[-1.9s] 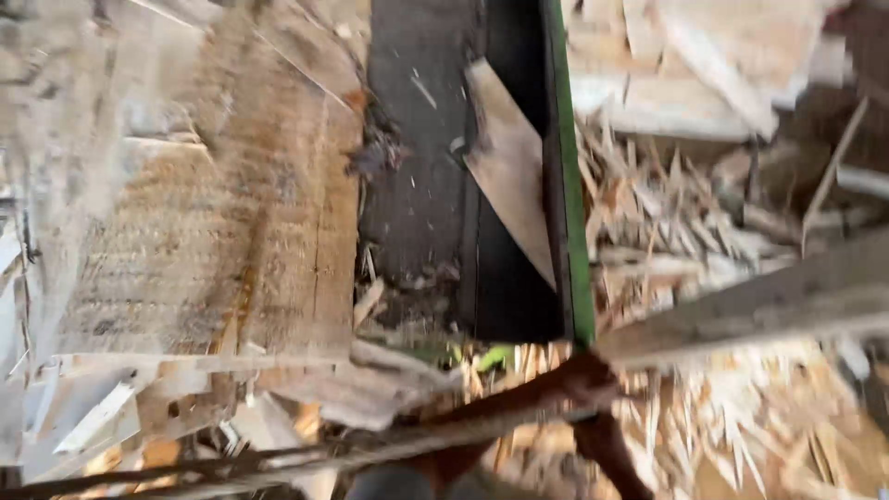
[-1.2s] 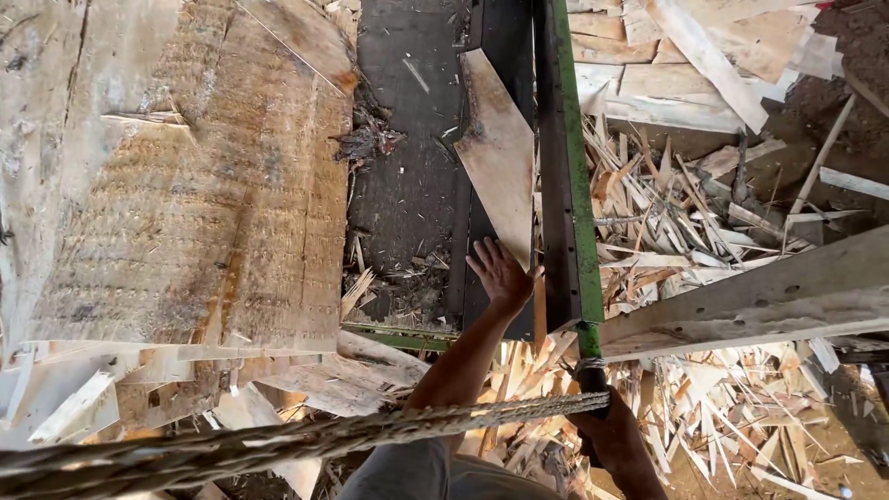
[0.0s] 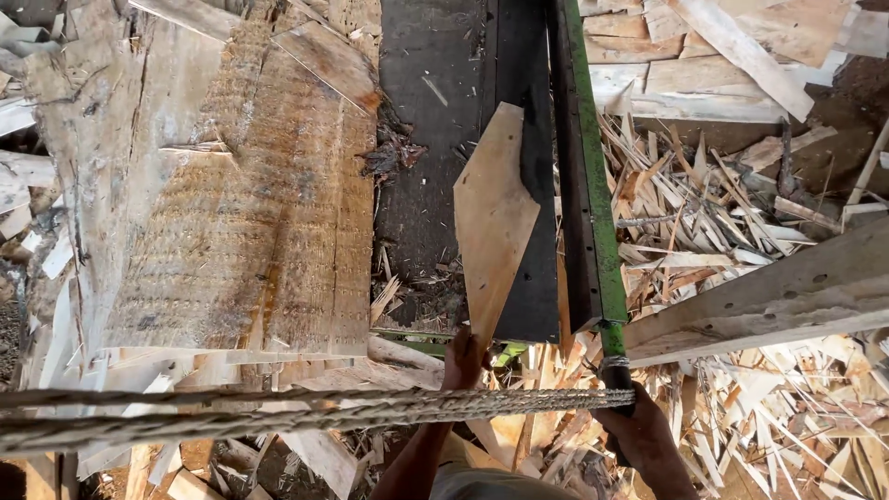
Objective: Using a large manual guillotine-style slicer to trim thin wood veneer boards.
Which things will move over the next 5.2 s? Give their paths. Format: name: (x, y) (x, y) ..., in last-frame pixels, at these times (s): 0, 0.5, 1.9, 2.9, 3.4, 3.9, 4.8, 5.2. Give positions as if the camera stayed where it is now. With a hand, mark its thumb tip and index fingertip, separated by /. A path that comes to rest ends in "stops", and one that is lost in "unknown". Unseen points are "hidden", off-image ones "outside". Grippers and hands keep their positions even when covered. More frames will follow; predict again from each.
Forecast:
green slicer blade lever: (590, 181) (594, 192) (591, 205) (628, 166) (587, 202) (590, 193) (615, 214) (615, 214)
pointed pale veneer piece: (495, 215) (518, 224) (531, 219) (570, 226) (570, 226) (539, 225) (484, 323) (374, 358)
left hand: (474, 333)/(483, 338) (491, 347)/(494, 343) (504, 338)/(496, 321) (742, 365)/(775, 356) (618, 376)/(620, 360) (543, 355)/(526, 315) (304, 460)/(306, 448) (121, 446)/(89, 409)
right hand: (596, 404)/(604, 390) (602, 411)/(624, 389) (610, 411)/(626, 387) (645, 395)/(649, 385) (588, 428)/(600, 417) (594, 415)/(607, 405) (542, 393)/(577, 357) (494, 337)/(496, 328)

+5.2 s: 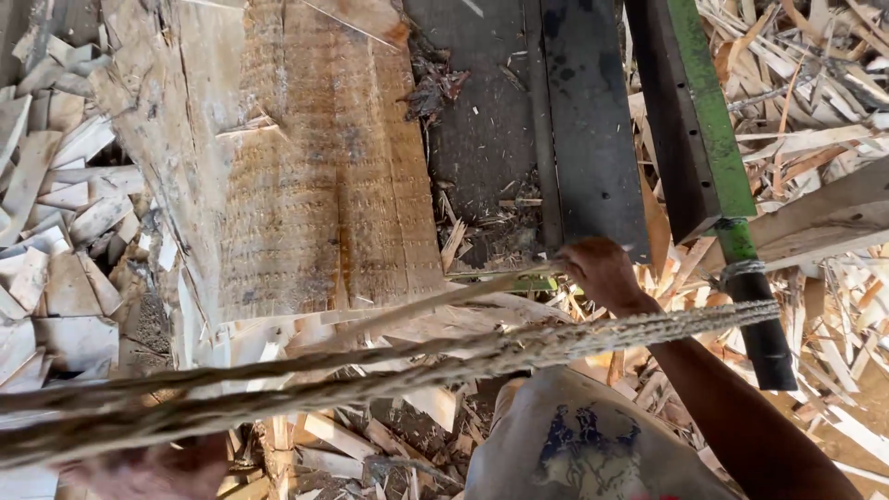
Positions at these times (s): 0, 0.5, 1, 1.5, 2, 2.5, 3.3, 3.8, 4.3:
green slicer blade lever: (699, 97) (699, 97) (689, 68) (667, 59) (672, 62) (672, 65) (662, 76) (691, 67) (648, 129)
pointed pale veneer piece: (431, 303) (562, 137) (581, 105) (589, 70) (588, 69) (584, 56) (591, 49) (612, 87) (612, 87)
left hand: (231, 401)/(196, 375) (566, 262)/(566, 247) (596, 213)/(594, 219) (610, 166)/(614, 178) (609, 167)/(610, 176) (610, 163)/(609, 169) (604, 148)/(598, 151) (829, 257)/outside (748, 310)/(714, 300)
right hand: (562, 261)/(563, 251) (595, 238)/(600, 230) (780, 299)/(737, 272) (708, 309)/(729, 274) (707, 313)/(736, 275) (707, 315)/(738, 274) (709, 317)/(733, 288) (735, 331)/(762, 311) (676, 332)/(691, 328)

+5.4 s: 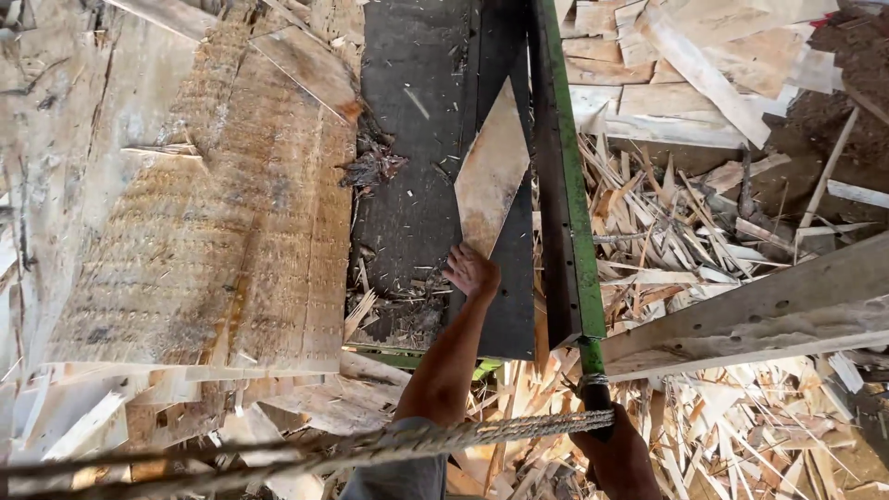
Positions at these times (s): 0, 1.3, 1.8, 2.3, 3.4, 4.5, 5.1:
green slicer blade lever: (568, 194) hidden hidden hidden outside stops
pointed pale veneer piece: (492, 169) outside outside outside hidden hidden hidden
large rough brown veneer sheet: (215, 201) (215, 201) (215, 201) (215, 201) (215, 201) (247, 221) (229, 240)
left hand: (486, 261)/(464, 246) (176, 433)/(167, 418) outside (301, 385)/(305, 372) (188, 357)/(207, 343) (186, 342)/(196, 341) (207, 367)/(202, 381)

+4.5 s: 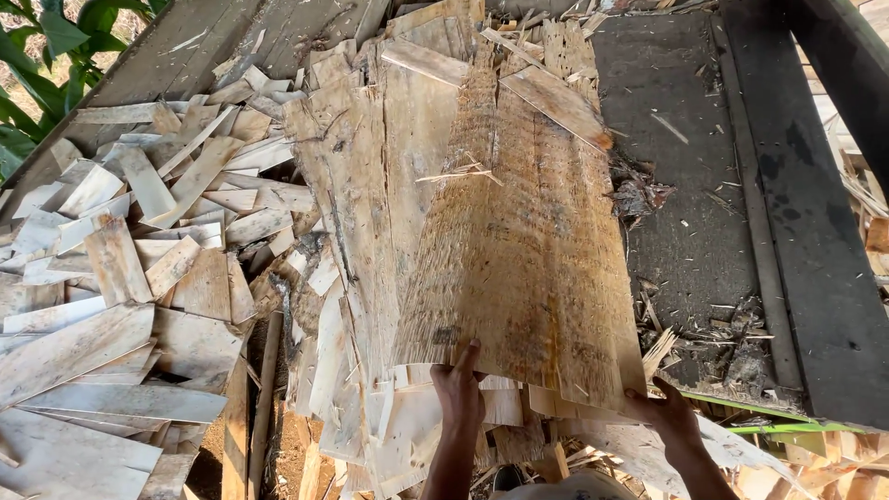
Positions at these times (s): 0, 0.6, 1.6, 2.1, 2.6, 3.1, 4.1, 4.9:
large rough brown veneer sheet: (525, 229) (528, 243) (540, 238) (542, 227) (568, 225) (587, 230) (522, 236) (487, 273)
left hand: (473, 343)/(472, 345) (488, 371)/(482, 386) (591, 358)/(577, 335) (622, 372)/(608, 336) (602, 401)/(576, 358) (568, 397)/(528, 339) (334, 389)/(337, 361) (523, 304)/(495, 276)
right hand: (632, 395)/(654, 379) (666, 373)/(650, 349) (543, 395)/(564, 306) (564, 311)/(600, 262) (598, 312)/(606, 289) (619, 314)/(632, 275) (777, 370)/(784, 373) (630, 360)/(646, 335)

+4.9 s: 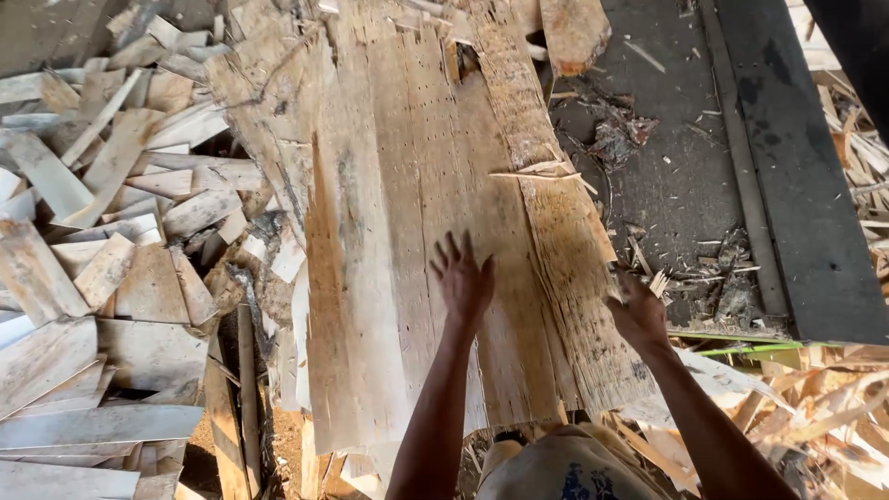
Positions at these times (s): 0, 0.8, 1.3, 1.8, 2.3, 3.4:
large rough brown veneer sheet: (451, 222) (414, 222) stops
veneer offcut with orange tip: (574, 31) (574, 31) (552, 34) (495, 120) stops
left hand: (495, 254)/(462, 227) (490, 249)/(458, 224) (485, 265)/(451, 239) (484, 254)/(453, 231) (485, 242)/(453, 218) (599, 298)/(559, 258)
right hand: (605, 298)/(619, 270) (538, 101)/(543, 93) (550, 122)/(550, 120) (558, 155)/(587, 119) (588, 182)/(580, 164) unknown

